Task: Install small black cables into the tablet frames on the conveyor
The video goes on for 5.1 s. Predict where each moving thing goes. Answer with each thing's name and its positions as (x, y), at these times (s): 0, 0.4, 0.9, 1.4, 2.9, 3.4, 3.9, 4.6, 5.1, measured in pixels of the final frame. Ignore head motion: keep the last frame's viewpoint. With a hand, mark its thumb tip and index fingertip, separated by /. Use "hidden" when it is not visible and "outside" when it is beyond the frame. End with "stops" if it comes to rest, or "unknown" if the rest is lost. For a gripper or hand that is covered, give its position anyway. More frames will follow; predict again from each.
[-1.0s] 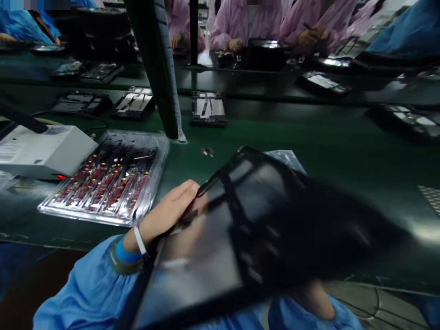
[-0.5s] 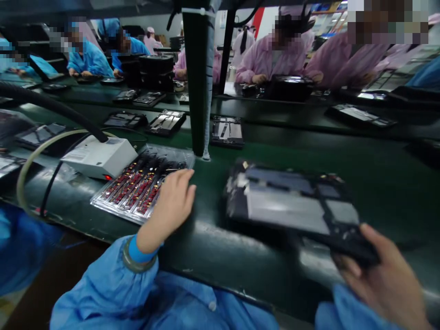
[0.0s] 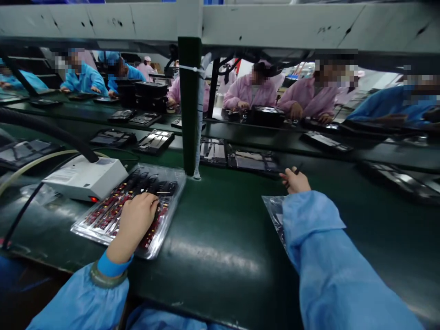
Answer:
black tablet frame: (253, 160) (240, 158) stops
small black flex cable: hidden (155, 190) (123, 187) (132, 182) (194, 232) (230, 239) (226, 239) (222, 239) (227, 241)
black tweezers: (297, 171) (261, 206) (220, 251) (222, 256) (227, 266) (235, 252) (237, 253) (227, 262) (226, 266)
left hand: (156, 201)/(157, 200) (152, 192)/(153, 189) (120, 174)/(123, 176) (137, 165)/(139, 170) (198, 206)/(210, 204) (233, 244)/(238, 236) unknown
right hand: (286, 166)/(284, 168) (248, 204)/(243, 200) (213, 249)/(207, 244) (214, 253)/(208, 251) (224, 260)/(217, 251) (225, 246)/(223, 244) (230, 241)/(229, 242) (233, 254)/(221, 241) (228, 258)/(225, 246)

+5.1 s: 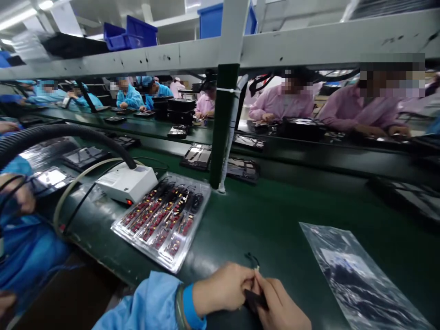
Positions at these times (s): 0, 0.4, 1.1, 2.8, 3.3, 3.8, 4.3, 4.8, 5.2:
small black flex cable: (256, 268) (253, 266) (248, 266) (252, 271) (240, 265) (232, 263) (241, 261) (239, 258) (240, 257)
black tweezers: (254, 299) (256, 302) (250, 290) (263, 306) (53, 300) outside outside outside outside
left hand: (246, 295)/(254, 302) (244, 293)/(254, 298) (241, 296)/(253, 299) (253, 291)/(264, 304) (249, 262)/(251, 255) (244, 251)/(247, 250) (254, 257)/(258, 261) stops
right hand: (257, 290)/(253, 274) (259, 294)/(250, 276) (255, 288)/(251, 279) (265, 294)/(258, 278) (60, 295)/(52, 308) unknown

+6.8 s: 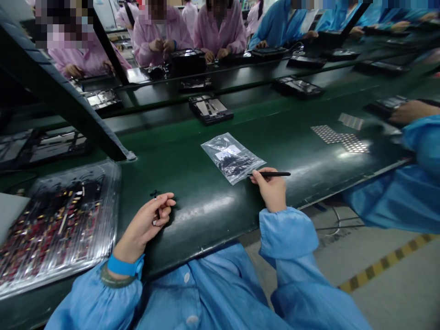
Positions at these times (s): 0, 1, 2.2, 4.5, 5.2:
black tablet frame: (210, 108) (210, 108) (210, 108) (188, 234) (179, 232)
small black flex cable: (156, 206) (158, 205) (160, 207) (107, 234) (135, 228)
black tweezers: (272, 174) (190, 197) (185, 204) (241, 170) (192, 184)
left hand: (168, 197)/(172, 196) (181, 207)/(178, 209) (183, 207)/(179, 211) (137, 219)/(125, 213) (152, 220)/(163, 216)
right hand: (254, 170)/(260, 172) (182, 193)/(187, 198) (182, 194)/(185, 201) (222, 173)/(228, 174) (177, 190)/(187, 191)

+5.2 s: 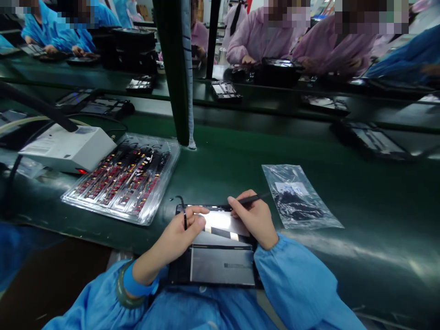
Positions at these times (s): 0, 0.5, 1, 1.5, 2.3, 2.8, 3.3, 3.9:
small black flex cable: (184, 213) (211, 241) (198, 224) (284, 219) (220, 206) (228, 209) (234, 209) (234, 209)
black tweezers: (247, 200) (231, 222) (206, 256) (313, 220) (227, 231) stops
left hand: (206, 217)/(207, 214) (229, 263)/(220, 266) (197, 222)/(200, 225) (146, 184)/(149, 184) (214, 217)/(214, 219) (214, 217)/(221, 217) (214, 219)/(226, 214) (213, 220)/(225, 214)
right hand: (230, 197)/(238, 203) (207, 221)/(206, 228) (206, 233)/(201, 238) (293, 202)/(292, 201) (239, 218)/(226, 210) (236, 220)/(230, 212) (253, 227)/(242, 219) (249, 224)/(242, 218)

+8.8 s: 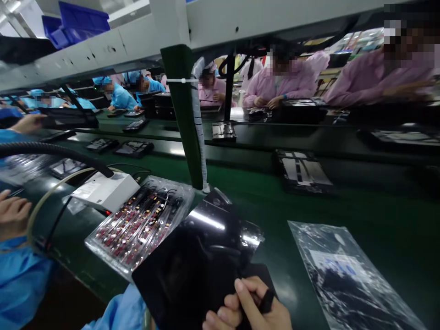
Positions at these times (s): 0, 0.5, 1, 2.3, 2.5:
black tablet frame: hidden (189, 249) (190, 253) (277, 270) (275, 187)
black tweezers: hidden outside outside outside (331, 228)
black foam pad: (260, 280) (260, 280) outside (293, 297) (295, 194)

